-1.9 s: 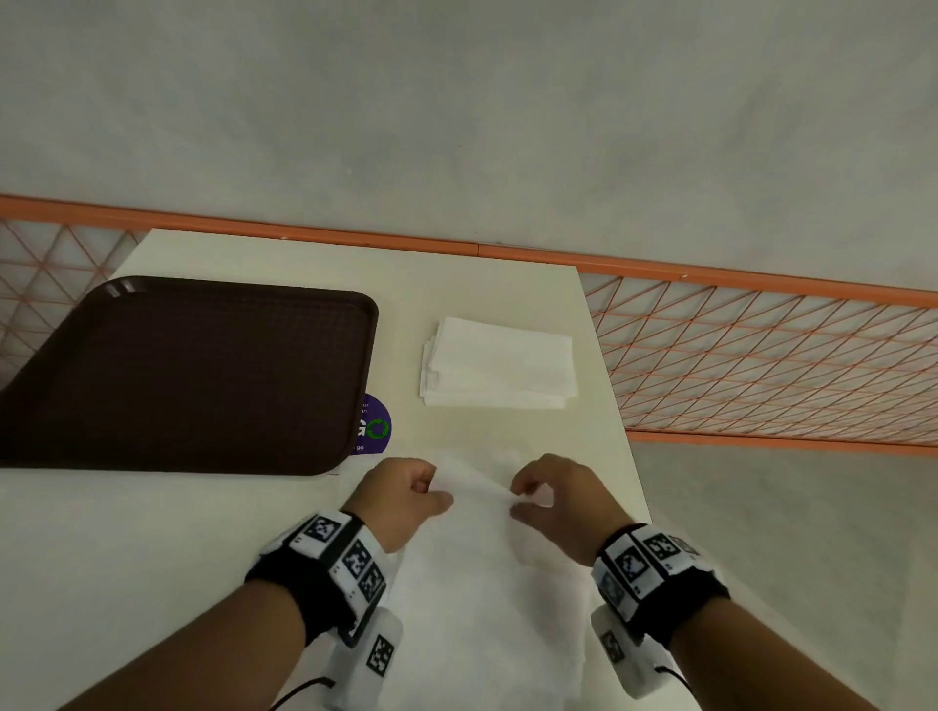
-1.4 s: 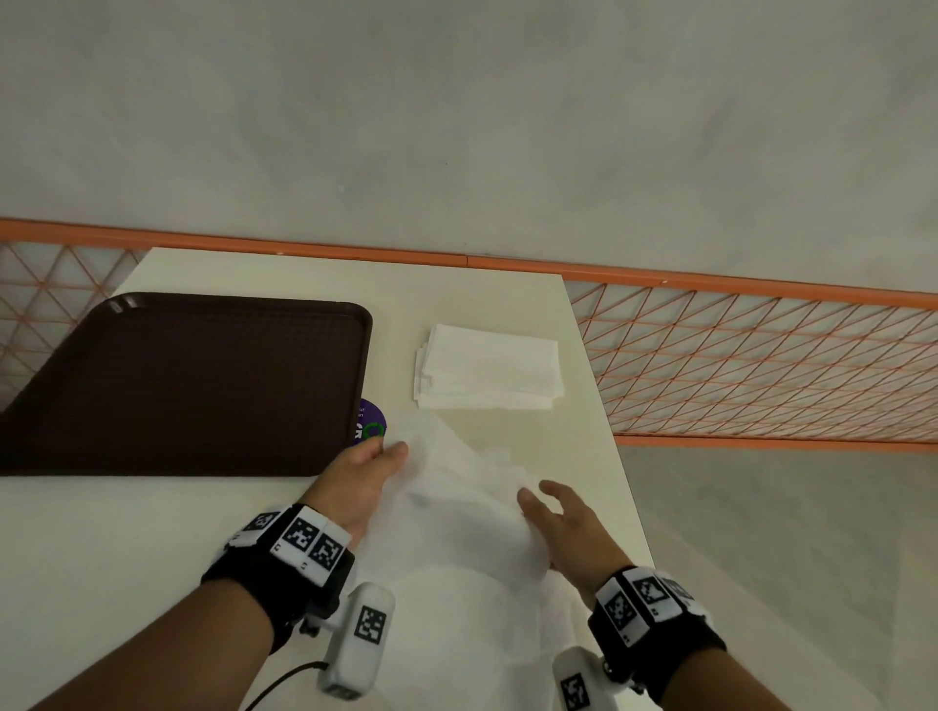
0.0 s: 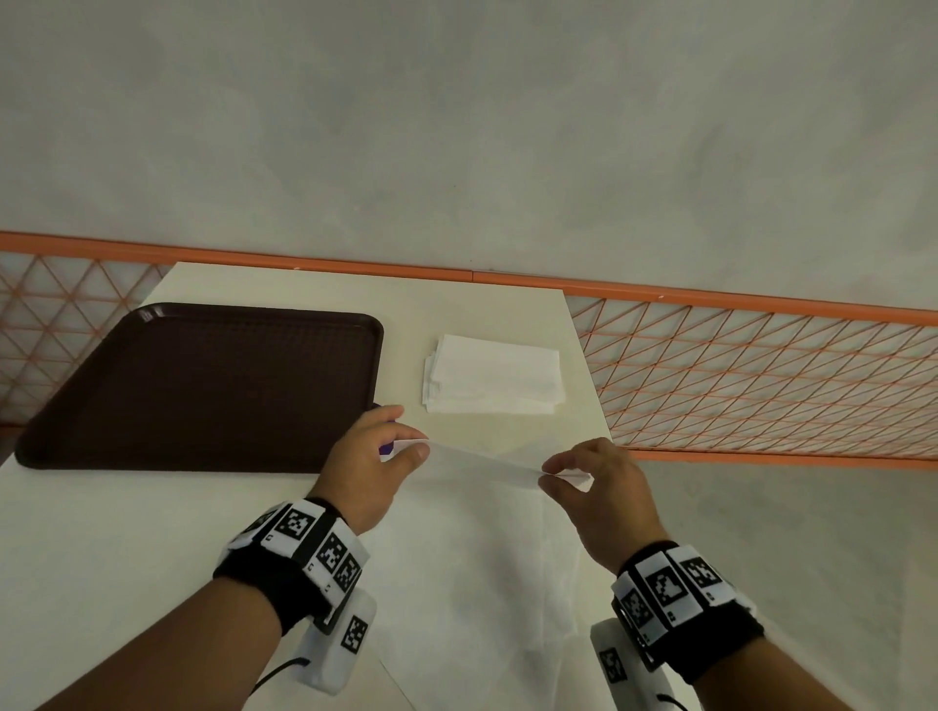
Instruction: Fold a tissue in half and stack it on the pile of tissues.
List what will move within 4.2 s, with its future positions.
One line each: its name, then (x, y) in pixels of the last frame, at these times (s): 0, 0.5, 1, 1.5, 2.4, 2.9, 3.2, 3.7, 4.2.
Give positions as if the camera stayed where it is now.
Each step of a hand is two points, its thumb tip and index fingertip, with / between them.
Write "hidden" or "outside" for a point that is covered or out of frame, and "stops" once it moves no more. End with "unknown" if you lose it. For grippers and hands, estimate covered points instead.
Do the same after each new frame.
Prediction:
white tissue: (484, 476) (474, 538) (464, 554) (462, 547) (480, 533) (493, 477) (492, 457) (518, 383) (496, 355)
left hand: (424, 445)/(426, 436) (415, 480)/(419, 484) (449, 532)/(456, 497) (440, 543)/(413, 492) (443, 519)/(443, 514) (458, 457)/(460, 459) (445, 435)/(451, 436) (432, 435)/(432, 442) (450, 505)/(446, 512)
right hand: (541, 478)/(540, 470) (535, 505)/(541, 515) (486, 545)/(479, 496) (498, 532)/(506, 493) (519, 530)/(520, 516) (544, 461)/(532, 462) (550, 433)/(543, 432) (564, 390)/(566, 392) (532, 349)/(537, 355)

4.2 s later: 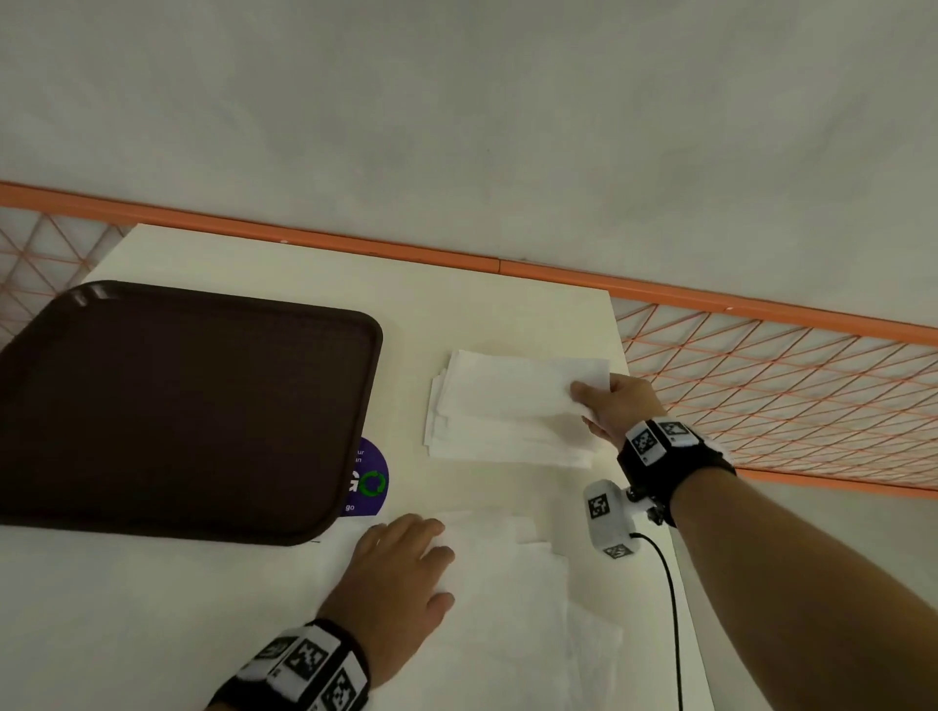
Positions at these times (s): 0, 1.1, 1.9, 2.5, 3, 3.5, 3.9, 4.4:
white tissue: (472, 623) (472, 623) (476, 632) (492, 604) (500, 579) (511, 577) (518, 554) (480, 636)
left hand: (448, 614)/(443, 608) (458, 583)/(449, 520) (456, 587)/(454, 510) (445, 529)/(437, 529) (420, 506)/(414, 509) (442, 550)/(448, 513) (442, 530)/(445, 514) (416, 568)/(405, 556)
right hand: (572, 383)/(577, 389) (493, 593)/(515, 536) (490, 598)/(507, 585) (573, 575)/(568, 573) (586, 582)/(588, 546) (591, 595)/(592, 557) (598, 592)/(605, 598) (559, 614)/(560, 625)

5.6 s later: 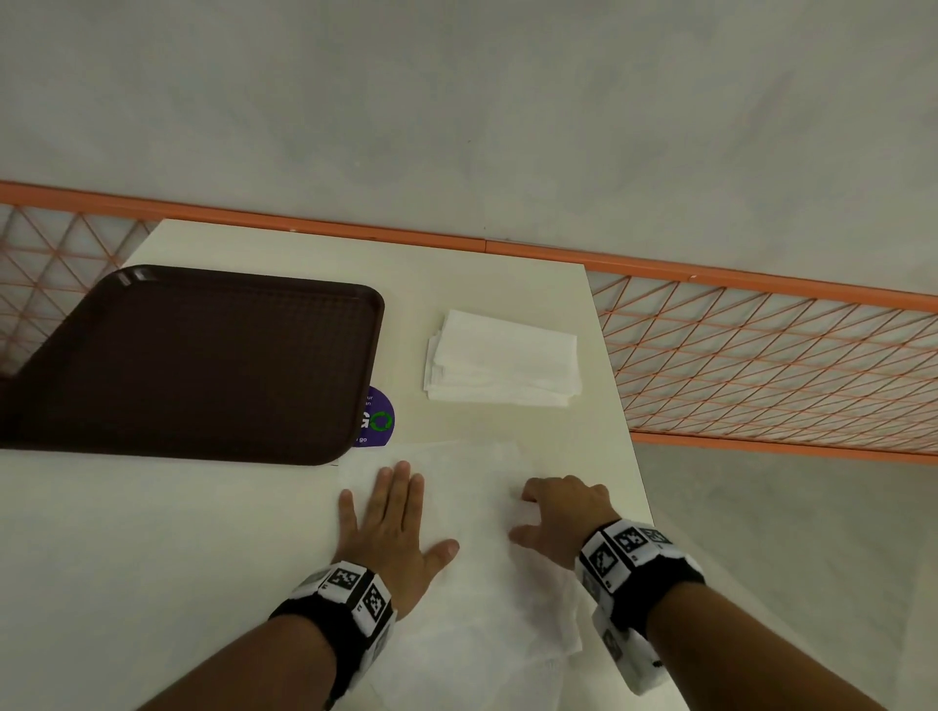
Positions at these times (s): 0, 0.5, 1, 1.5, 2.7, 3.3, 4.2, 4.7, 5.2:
white tissue: (472, 535) (499, 489) (509, 427) (530, 332) (504, 348) stops
white tissue: hidden (456, 549) (456, 549) (456, 549) (456, 549) (452, 524) (547, 482) (563, 476) (526, 493)
left hand: (450, 530)/(411, 474) (445, 483)/(433, 474) (446, 410)/(451, 410) (456, 470)/(445, 438) (451, 487)/(435, 442) (441, 468)/(427, 432) (438, 432)/(452, 472) (466, 437)/(478, 464) (463, 427)/(459, 406)
right hand: (508, 523)/(520, 492) (549, 471)/(552, 470) (566, 424)/(560, 430) (574, 335)/(582, 342) (502, 478)/(518, 468) (486, 475)/(490, 490) (574, 427)/(559, 422) (601, 426)/(578, 415) (611, 446)/(612, 436)

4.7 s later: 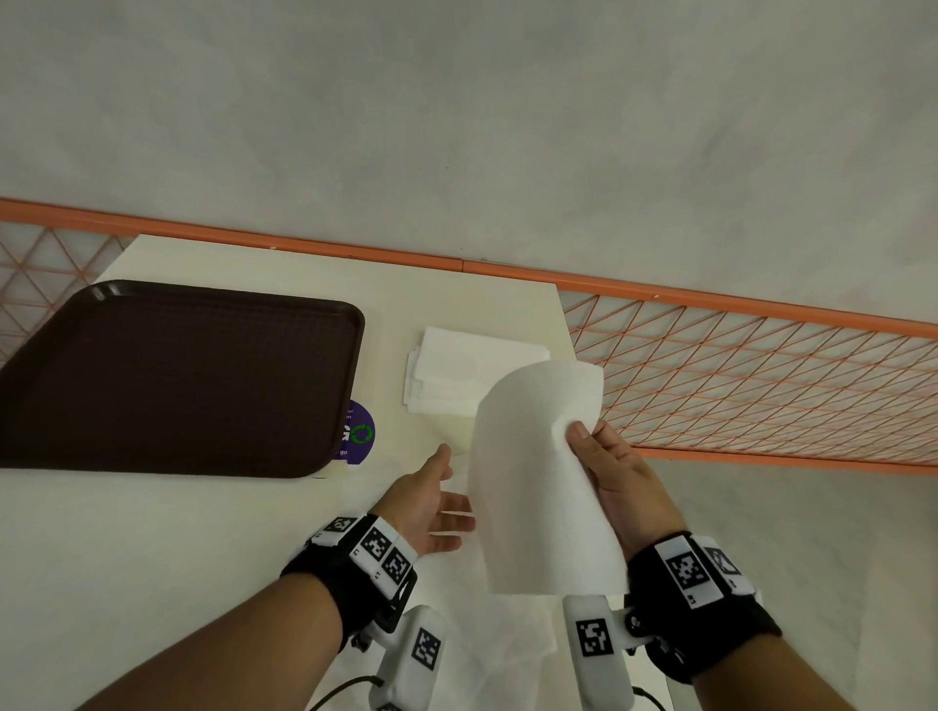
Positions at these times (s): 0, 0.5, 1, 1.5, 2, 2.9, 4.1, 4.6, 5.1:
white tissue: (538, 478) (504, 498) (489, 496) (488, 491) (449, 535) (438, 537) (484, 423) (483, 335) (478, 359)
left hand: (446, 446)/(458, 473) (443, 436)/(439, 416) (430, 455)/(434, 439) (419, 435)/(425, 434) (395, 475)/(384, 450) (431, 561)/(400, 490) (424, 417)/(429, 426) (417, 456)/(411, 457) (415, 469)/(407, 452)
right hand: (572, 431)/(551, 422) (582, 452)/(583, 443) (557, 476)/(556, 468) (561, 457)/(559, 464) (509, 498)/(531, 470) (465, 524)/(480, 488) (537, 431)/(533, 440) (532, 344)/(537, 352) (531, 363)/(561, 363)

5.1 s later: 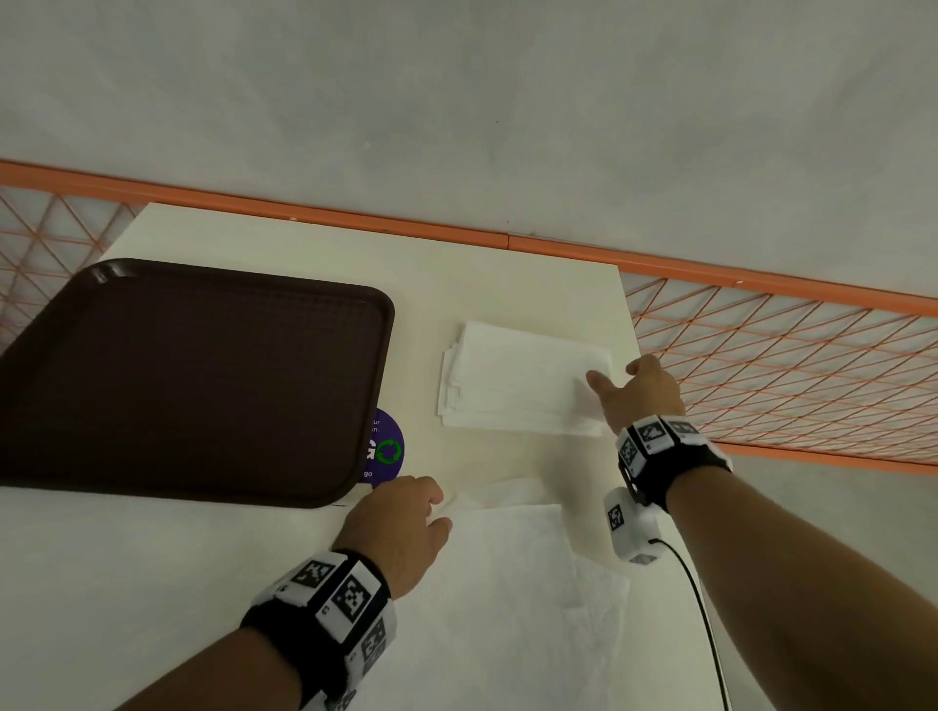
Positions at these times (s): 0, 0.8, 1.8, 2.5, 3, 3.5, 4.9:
white tissue: (481, 601) (481, 601) (518, 529) (491, 552) (511, 547) (524, 529) (487, 599)
left hand: (451, 506)/(441, 481) (458, 542)/(452, 502) (457, 481)/(463, 475) (426, 450)/(413, 436) (452, 522)/(460, 487) (462, 478)/(462, 466) (476, 578)/(475, 527)
right hand: (593, 373)/(629, 373) (508, 529)/(517, 500) (601, 463)/(591, 476) (588, 483)/(615, 456) (578, 538)/(577, 512) (596, 519)/(591, 499) (504, 597)/(503, 531)

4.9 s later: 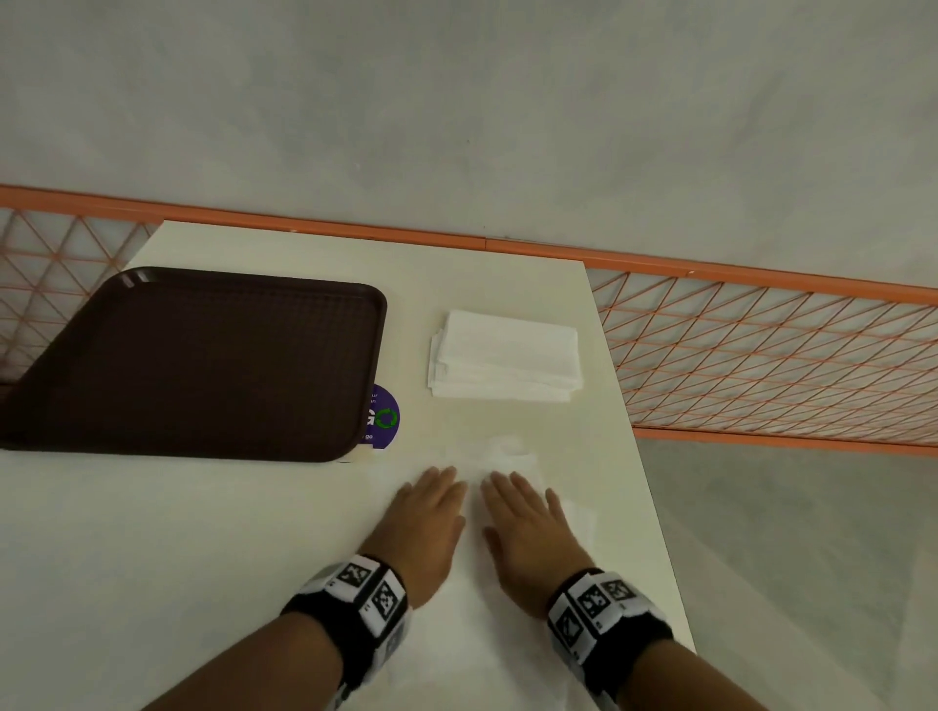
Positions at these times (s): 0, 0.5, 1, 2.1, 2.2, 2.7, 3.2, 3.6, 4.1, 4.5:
white tissue: (473, 528) (467, 534) (468, 543) (521, 329) (515, 329) (506, 340) stops
white tissue: (480, 561) (480, 561) (480, 561) (480, 561) (480, 561) (480, 561) (480, 561) (491, 504) (497, 498) (488, 480)
left hand: (463, 507)/(462, 472) (458, 542)/(428, 482) (461, 548)/(438, 471) (462, 502)/(447, 457) (460, 504)/(448, 459) (461, 500)/(447, 449) (463, 502)/(445, 439) (452, 450)/(450, 448) (441, 435)/(435, 452) (410, 416)/(395, 408)
right hand: (488, 522)/(485, 473) (503, 521)/(511, 486) (503, 546)/(484, 539) (568, 336)/(570, 343) (560, 333)/(561, 340) (550, 342)/(587, 334) (496, 478)/(495, 468) (528, 458)/(532, 457) (553, 452)/(544, 462) (564, 441)/(562, 428)

